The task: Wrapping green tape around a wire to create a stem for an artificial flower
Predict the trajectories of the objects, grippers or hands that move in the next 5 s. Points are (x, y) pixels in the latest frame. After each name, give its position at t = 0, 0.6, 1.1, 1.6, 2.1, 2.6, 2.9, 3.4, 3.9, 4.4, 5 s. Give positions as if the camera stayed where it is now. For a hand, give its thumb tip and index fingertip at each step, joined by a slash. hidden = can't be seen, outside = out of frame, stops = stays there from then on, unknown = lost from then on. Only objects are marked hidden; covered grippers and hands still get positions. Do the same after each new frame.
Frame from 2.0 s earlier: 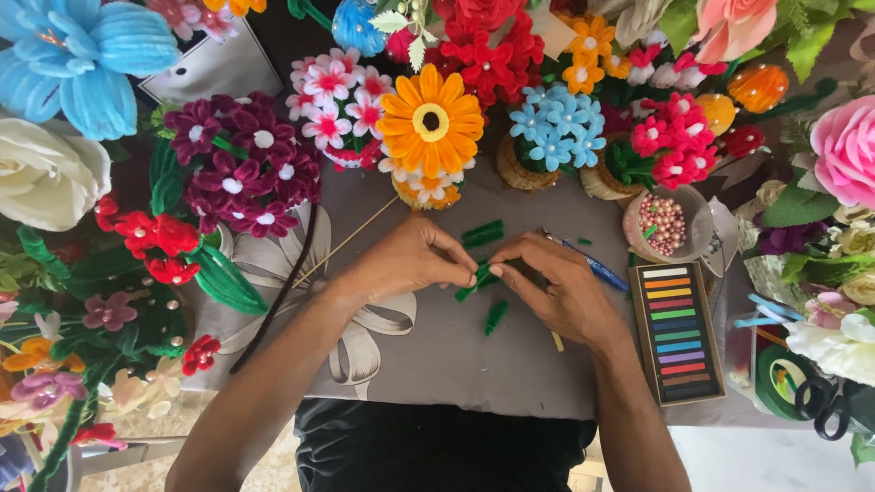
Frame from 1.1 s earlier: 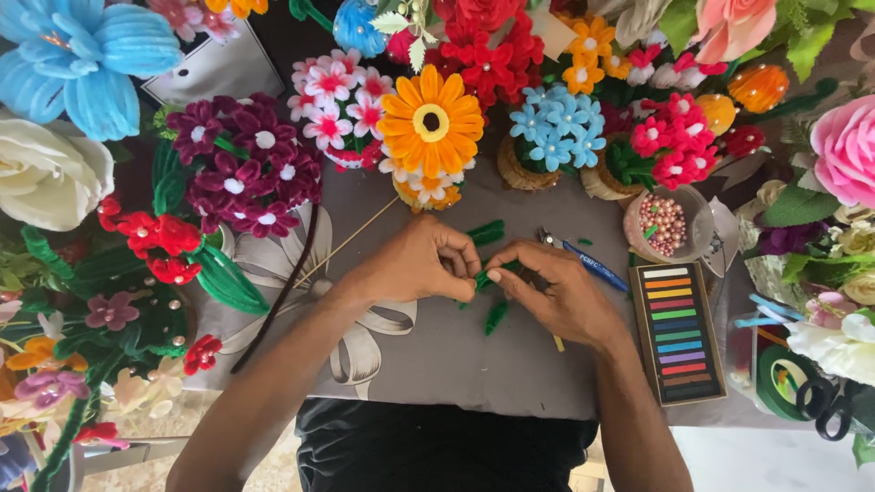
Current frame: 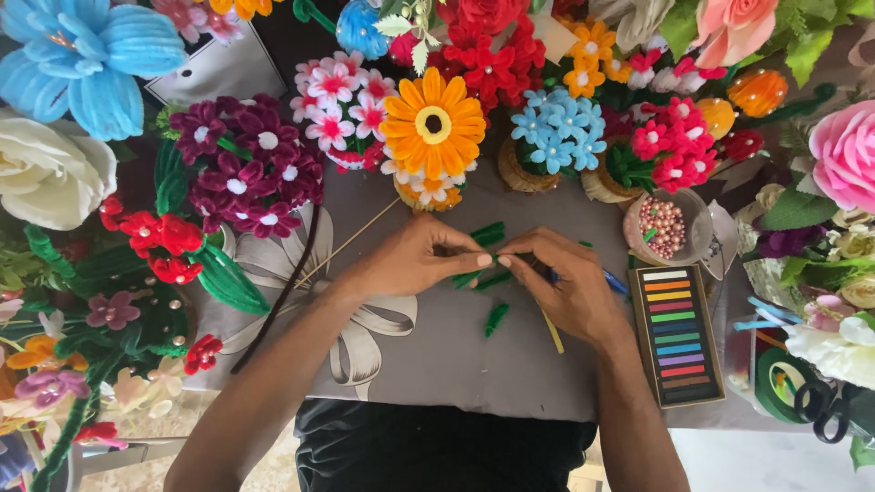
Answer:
green pipe-cleaner leaf: (481, 268) (492, 256) (492, 256) (490, 251) (500, 249) (505, 244) (501, 249) (501, 256) (493, 255) (488, 261) (479, 257)
left hand: (484, 264)/(490, 273) (492, 263)/(489, 278) (494, 262)/(493, 267) (493, 261)/(500, 248) (498, 252)/(504, 259) (492, 248)/(492, 249) (492, 256)/(496, 259) (495, 255)/(498, 266) (484, 255)/(488, 264) (486, 258)/(493, 267) (494, 257)/(493, 270)
right hand: (505, 257)/(494, 254) (507, 260)/(497, 254) (507, 259)/(496, 250) (513, 247)/(507, 239) (518, 249)/(514, 243) (510, 259)/(505, 229) (514, 246)/(509, 238) (507, 251)/(501, 243) (497, 258)/(493, 249) (498, 271)/(503, 266) (505, 251)/(498, 256)

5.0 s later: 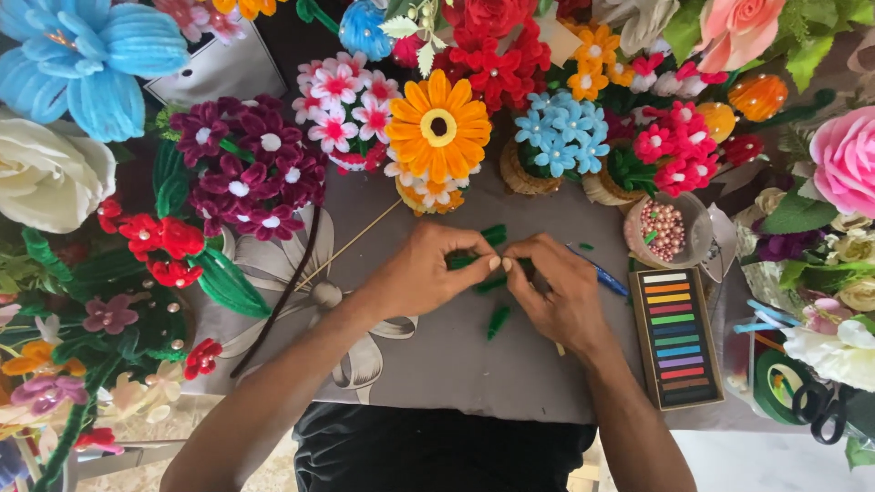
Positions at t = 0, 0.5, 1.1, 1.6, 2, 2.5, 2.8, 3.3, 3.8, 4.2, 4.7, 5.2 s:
green pipe-cleaner leaf: (481, 261) (505, 271) (503, 252) (499, 236) (501, 234) (499, 233) (504, 244) (512, 251) (499, 243) (497, 243) (494, 250) (501, 238)
left hand: (496, 260)/(496, 274) (502, 272)/(495, 277) (496, 250)/(498, 274) (488, 237)/(500, 247) (491, 232)/(501, 234) (489, 227)/(499, 236) (505, 245)/(510, 260) (506, 256)/(512, 262) (500, 250)/(507, 256) (501, 252)/(506, 260) (512, 269)/(507, 264) (499, 253)/(500, 249)
right hand: (507, 255)/(500, 260) (516, 266)/(510, 276) (523, 254)/(521, 254) (514, 270)/(508, 274) (492, 266)/(486, 275) (497, 261)/(493, 247) (519, 251)/(517, 235) (525, 253)/(524, 259) (513, 250)/(504, 237) (516, 249)/(508, 239) (516, 257)/(514, 241) (516, 258)/(520, 242)

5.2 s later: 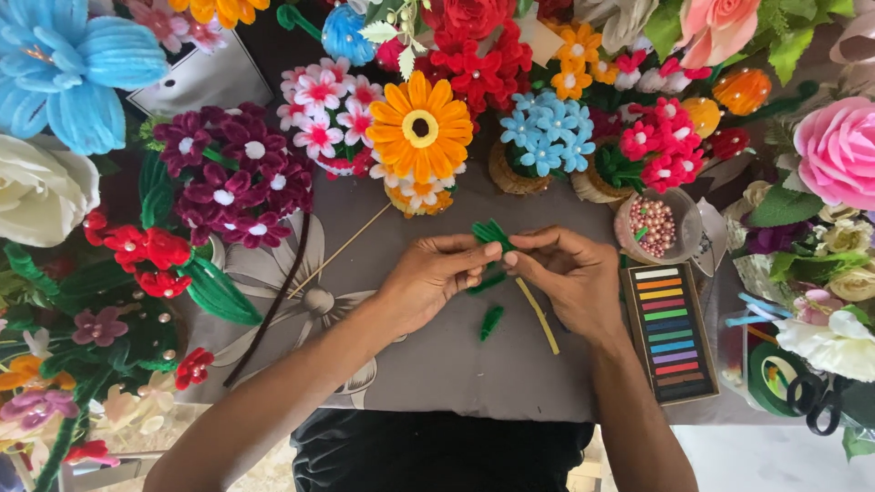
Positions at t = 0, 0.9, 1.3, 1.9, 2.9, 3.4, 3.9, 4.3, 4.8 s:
green pipe-cleaner leaf: (494, 238) (490, 296) (487, 296) (500, 242) (492, 275) (492, 272) (493, 270) (492, 243) (500, 231)
left hand: (493, 253)/(494, 249) (491, 315)/(490, 307) (481, 309)/(487, 301) (490, 252)/(496, 232) (503, 293)/(502, 283) (490, 282)/(497, 280) (493, 280)/(496, 285) (500, 265)/(498, 252) (502, 247)/(500, 235)
right hand: (510, 258)/(513, 241) (500, 309)/(485, 283) (493, 308)/(480, 287) (522, 248)/(514, 230) (503, 273)/(490, 259) (505, 278)/(497, 266) (502, 274)/(496, 266) (520, 251)/(515, 240) (497, 260)/(495, 260)

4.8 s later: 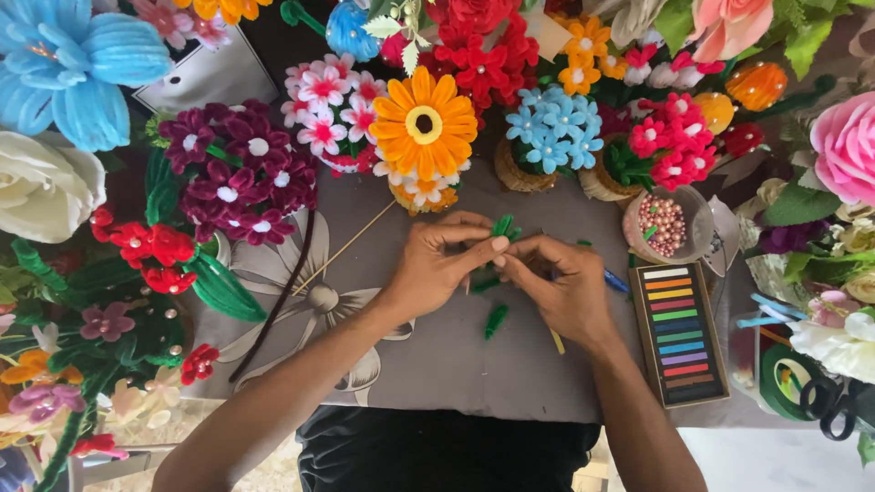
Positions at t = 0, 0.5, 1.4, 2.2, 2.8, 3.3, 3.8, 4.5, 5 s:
green pipe-cleaner leaf: (503, 230) (507, 240) (492, 262) (491, 259) (492, 262) (492, 251) (493, 252) (509, 253) (502, 297)
left hand: (505, 246)/(504, 234) (504, 255)/(508, 249) (492, 267)/(493, 272) (489, 262)/(489, 272) (486, 267)/(491, 277) (488, 250)/(493, 265) (487, 250)/(490, 265) (501, 252)/(505, 263) (491, 294)/(493, 305)
right hand: (501, 259)/(499, 259) (520, 249)/(516, 246) (508, 266)/(497, 259) (506, 266)/(494, 260) (506, 261)/(495, 256) (512, 254)/(509, 242) (506, 256)/(507, 249) (513, 261)/(517, 269) (501, 302)/(504, 298)

